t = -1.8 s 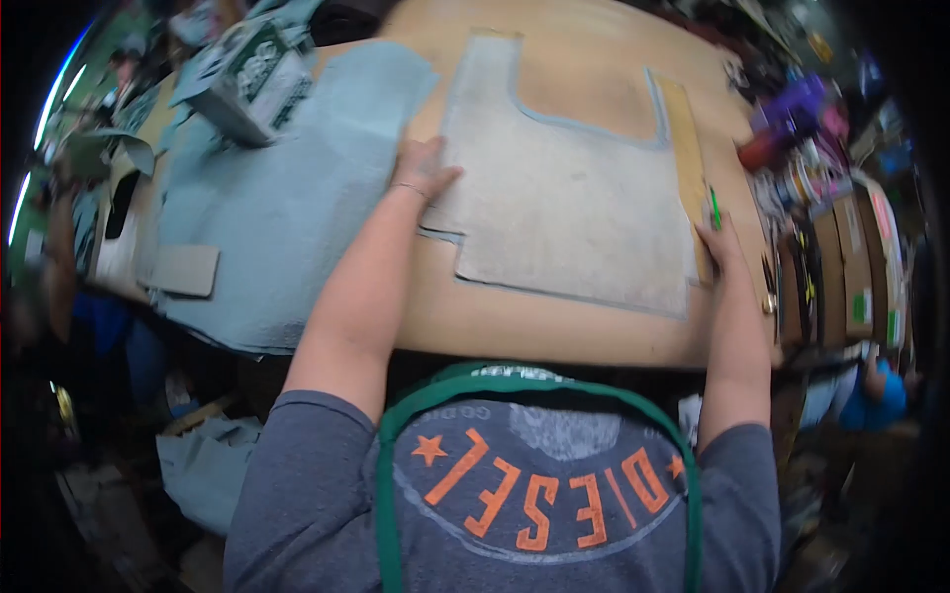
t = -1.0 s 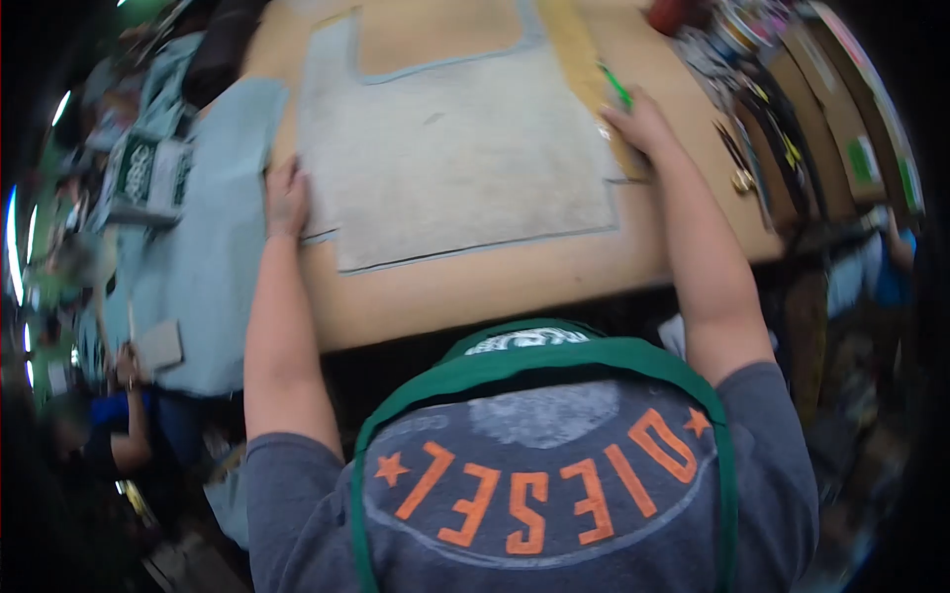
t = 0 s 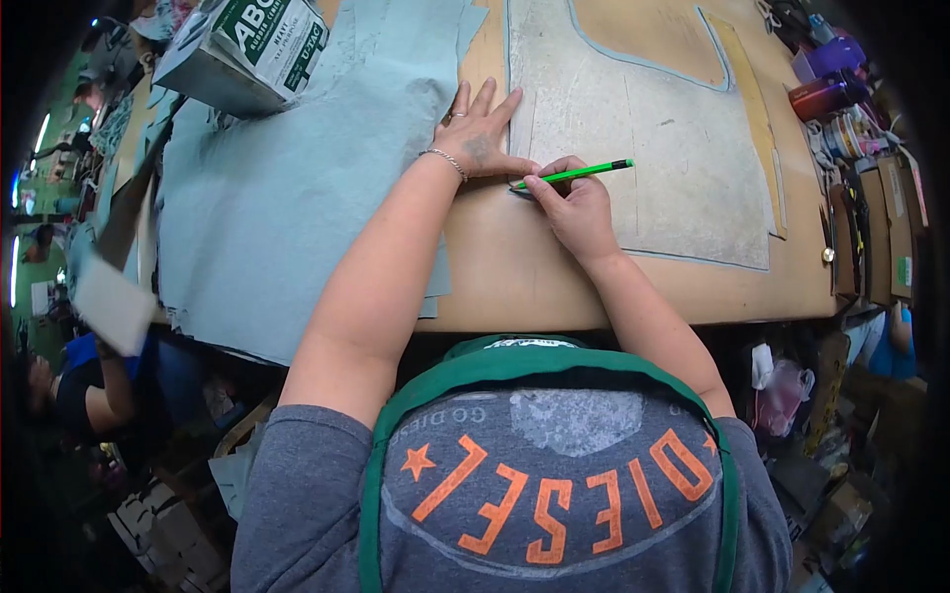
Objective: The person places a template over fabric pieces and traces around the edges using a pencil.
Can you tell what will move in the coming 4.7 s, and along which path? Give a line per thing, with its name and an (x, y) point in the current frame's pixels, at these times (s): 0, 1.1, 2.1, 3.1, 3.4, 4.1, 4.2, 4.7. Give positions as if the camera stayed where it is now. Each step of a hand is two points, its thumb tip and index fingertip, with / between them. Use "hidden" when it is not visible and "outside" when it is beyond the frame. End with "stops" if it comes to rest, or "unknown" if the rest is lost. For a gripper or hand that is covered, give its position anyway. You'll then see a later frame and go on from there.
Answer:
green pencil: (573, 173) (627, 188) (741, 250) (643, 247) (637, 245) (803, 263) (799, 261) (798, 303)
left hand: (534, 177)/(516, 94) (536, 181)/(517, 93) (652, 239)/(671, 176) (650, 224)/(665, 173) (651, 231)/(667, 172) (713, 236)/(723, 204) (745, 254)/(757, 219) (757, 263)/(767, 225)
right hand: (531, 178)/(541, 180) (582, 182)/(592, 188) (707, 249)/(712, 250) (601, 246)/(609, 246) (599, 241)/(609, 240) (788, 245)/(789, 247) (782, 241)/(784, 244) (786, 285)/(792, 285)

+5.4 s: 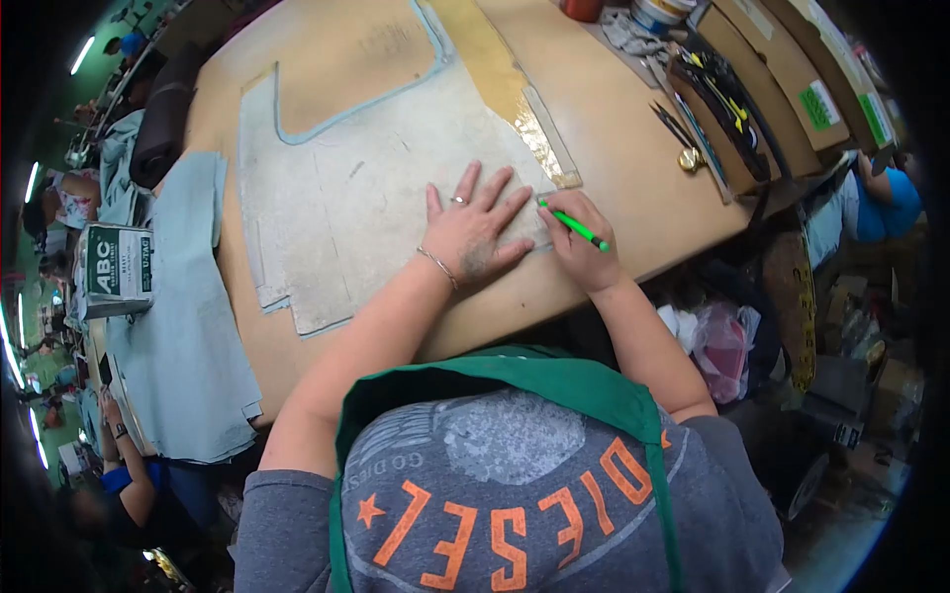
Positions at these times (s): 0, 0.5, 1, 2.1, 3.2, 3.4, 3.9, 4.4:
green pencil: (573, 225) (633, 260) (405, 184) (225, 144) (228, 248) (227, 253) (220, 241) (223, 206)
left hand: (525, 246)/(524, 190) (520, 242)/(515, 190) (308, 271)/(297, 247) (306, 259)/(285, 225) stops
right hand: (548, 212)/(553, 207) (584, 253)/(590, 249) (384, 216)/(392, 206) (228, 167)/(231, 159) (234, 277)/(241, 270) (235, 282)/(239, 273) (227, 269)/(231, 260) (232, 234)/(232, 225)

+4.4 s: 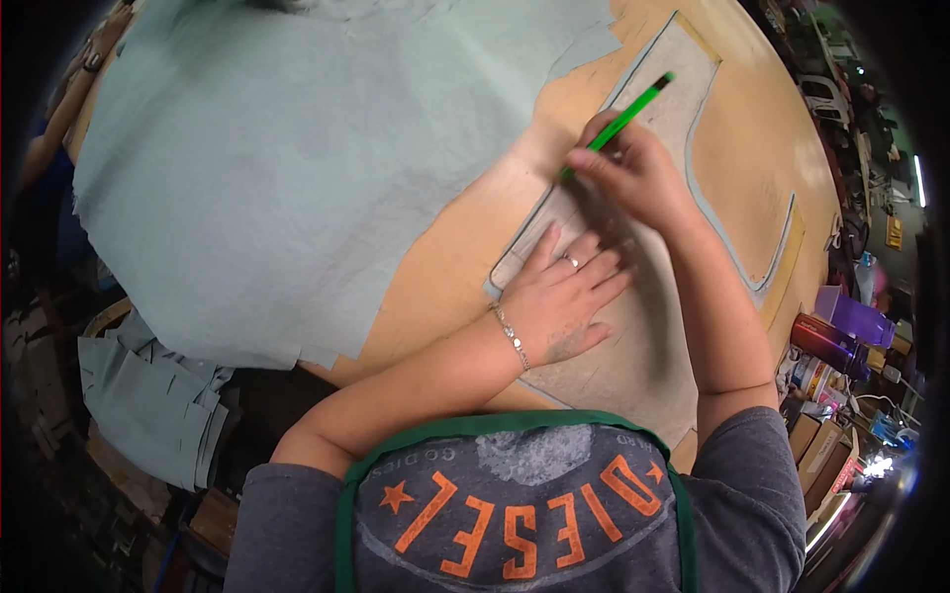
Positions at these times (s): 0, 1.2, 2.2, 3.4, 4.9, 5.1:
green pencil: (616, 126) (729, 28) (728, 29) (717, 156) (759, 96) (757, 84)
left hand: (605, 332)/(626, 273) (706, 88)/(702, 59) (707, 90)/(704, 60) (701, 83)/(702, 61) stops
right hand: (573, 158)/(584, 150) (704, 10)/(704, 17) (705, 14)/(706, 18) (707, 146)/(719, 141) (740, 74)/(741, 79) (738, 66)/(739, 71)

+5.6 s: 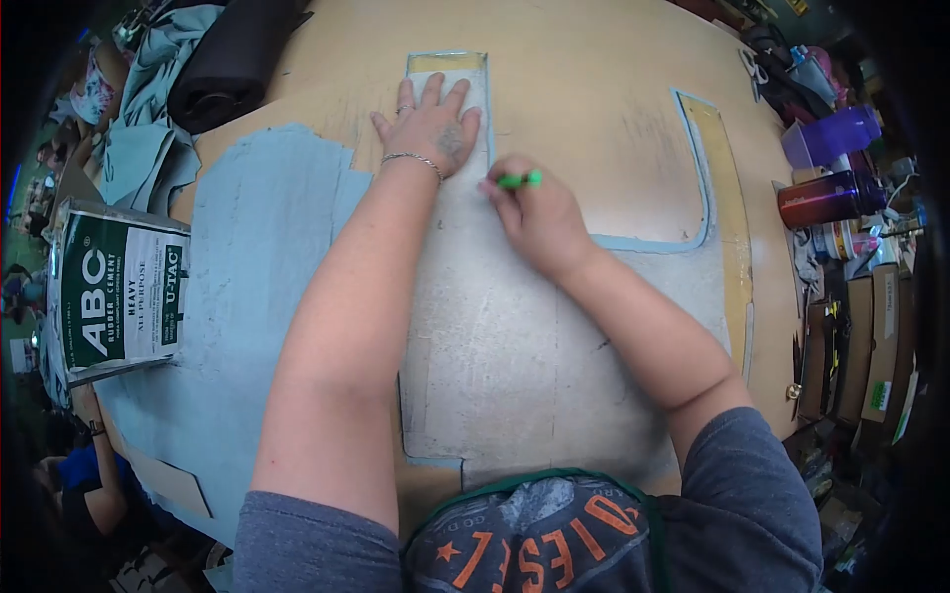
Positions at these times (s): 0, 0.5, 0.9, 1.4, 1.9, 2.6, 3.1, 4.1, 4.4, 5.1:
green pencil: (514, 181) (723, 234) (723, 142) (684, 39) (534, 33) (688, 229) (698, 222) (742, 87) (718, 77) (722, 92)
right hand: (493, 186)/(498, 176) (689, 242)/(696, 236) (709, 162)/(712, 161) (670, 39)/(669, 39) (499, 39)/(510, 40) (651, 242)/(659, 238) (668, 238)/(670, 231) (722, 71)/(719, 75) (696, 75)/(696, 77) (713, 90)/(717, 90)

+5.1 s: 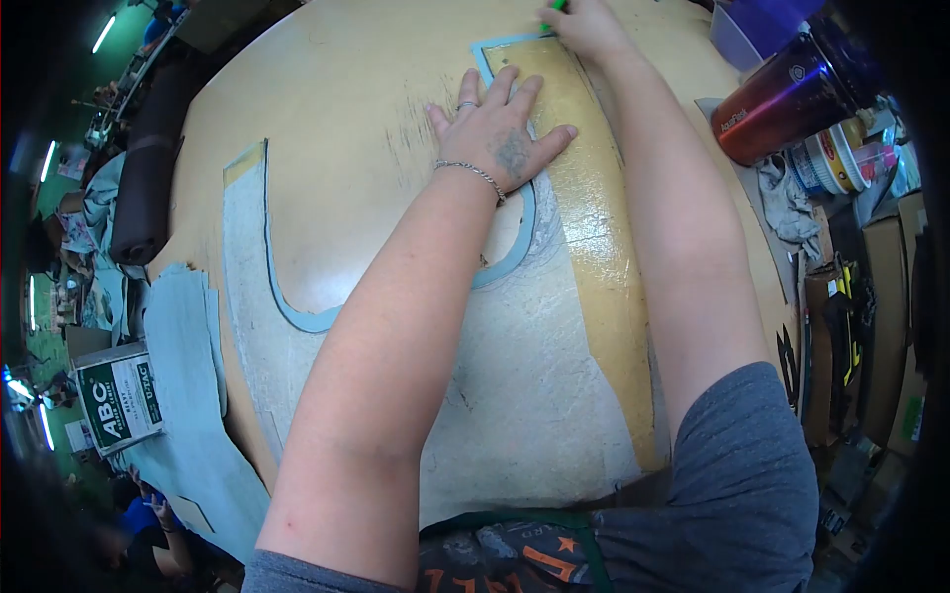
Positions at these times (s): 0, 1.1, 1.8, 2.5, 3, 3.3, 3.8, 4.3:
green pencil: (554, 9) (647, 60) (708, 265) (782, 285) (637, 46) (618, 32) (686, 170) (715, 288)
right hand: (539, 13)/(546, 9) (609, 78)/(622, 75) (669, 257)/(682, 255) (752, 261)/(744, 263) (601, 39)/(607, 42) (584, 34)/(594, 37) (650, 170)/(663, 163) (680, 296)/(694, 278)

